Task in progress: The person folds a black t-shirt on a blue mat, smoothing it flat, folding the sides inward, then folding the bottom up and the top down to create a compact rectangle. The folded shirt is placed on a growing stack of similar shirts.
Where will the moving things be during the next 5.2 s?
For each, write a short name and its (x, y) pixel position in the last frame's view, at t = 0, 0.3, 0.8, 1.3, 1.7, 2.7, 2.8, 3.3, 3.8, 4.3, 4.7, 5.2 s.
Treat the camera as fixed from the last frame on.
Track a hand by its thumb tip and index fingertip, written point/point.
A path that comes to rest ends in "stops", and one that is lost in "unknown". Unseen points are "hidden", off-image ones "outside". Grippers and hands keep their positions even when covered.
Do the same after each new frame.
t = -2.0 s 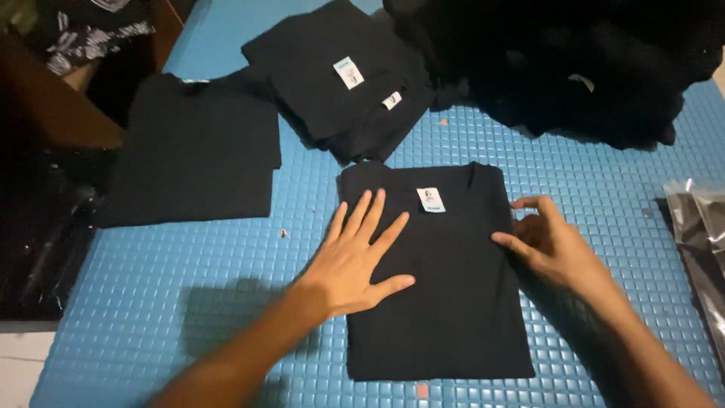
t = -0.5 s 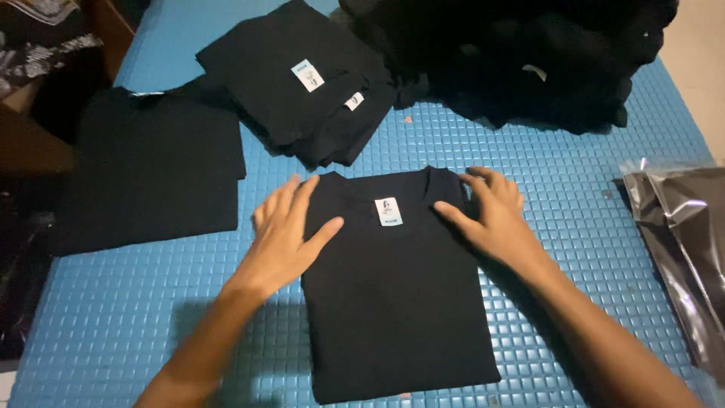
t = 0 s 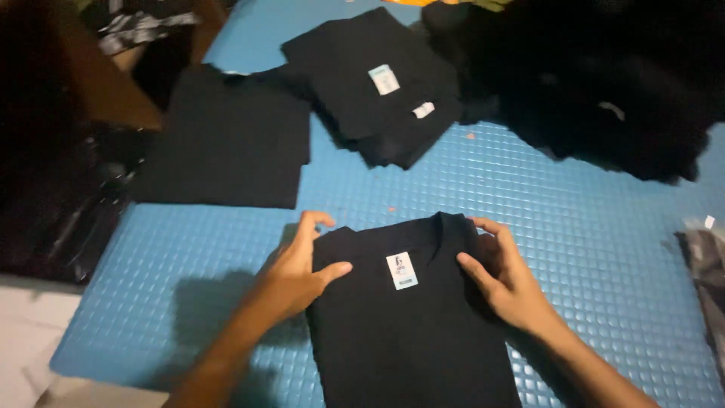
folded black t-shirt with tag: (410, 323) (294, 301) (192, 110) (213, 151) (224, 151) (242, 238) (240, 236) (213, 201) (191, 183) (199, 182) stops
small stack of folded black t-shirts: (372, 86) (372, 86) (372, 86) (372, 86) (372, 86) (372, 86) (372, 86) (362, 78) (392, 167) (477, 246) (478, 246) (480, 240)
left hand: (343, 267)/(328, 226) (230, 227)/(192, 198) (121, 31)/outside (204, 135)/(189, 115) (207, 142)/(179, 127) (184, 156)/(170, 172) (183, 156)/(159, 159) (285, 211)/(271, 165) (237, 166)/(237, 144) (422, 214)/(399, 215) (421, 187)/(410, 184) (452, 188)/(419, 165)
right hand: (458, 261)/(468, 224) (369, 222)/(379, 197) (266, 57)/(286, 28) (258, 138)/(273, 112) (272, 152)/(286, 120) (295, 162)/(322, 172) (300, 154)/(329, 165) (353, 151)/(361, 104) (509, 203)/(457, 175) (542, 226)/(552, 226) (542, 218)/(552, 210) (566, 200)/(573, 193)

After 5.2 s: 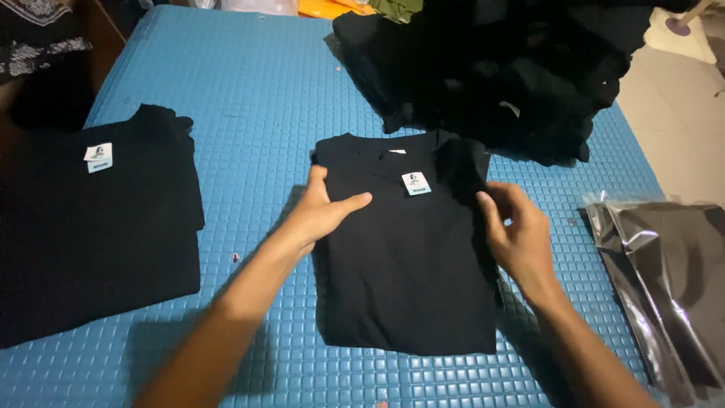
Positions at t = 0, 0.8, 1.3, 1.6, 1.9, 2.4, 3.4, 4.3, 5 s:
small stack of folded black t-shirts: (406, 244) (414, 241) (406, 236) (400, 225) (404, 226) (423, 225) (423, 225) (410, 242) (372, 311)
left hand: (373, 197)/(342, 177) (397, 162)/(378, 157) (358, 150)/(348, 152) (353, 169)/(330, 126) (354, 157)/(329, 129) (376, 321)/(373, 265) (407, 241)/(371, 174) (371, 199)/(337, 167) (299, 249)/(284, 219)
right hand: (477, 195)/(482, 188) (463, 180)/(475, 180) (444, 162)/(452, 155) (454, 153)/(459, 138) (450, 185)/(458, 143) (474, 307)/(457, 248) (426, 212)/(442, 167) (434, 184)/(469, 169) (401, 248)/(409, 195)

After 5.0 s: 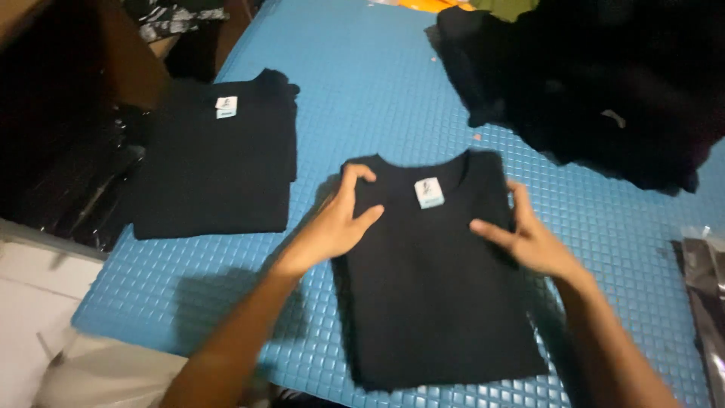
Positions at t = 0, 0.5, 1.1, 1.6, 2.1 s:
small stack of folded black t-shirts: (437, 272) (177, 141) (233, 147) (326, 124) (333, 130)
left hand: (375, 211)/(367, 181) (114, 88)/(67, 38) (202, 115)/(173, 99) (310, 106)/(286, 70) (323, 166)/(321, 117)
right hand: (469, 229)/(486, 183) (253, 114)/(289, 78) (275, 143)/(309, 126) (372, 127)/(414, 83) (348, 175)/(359, 129)

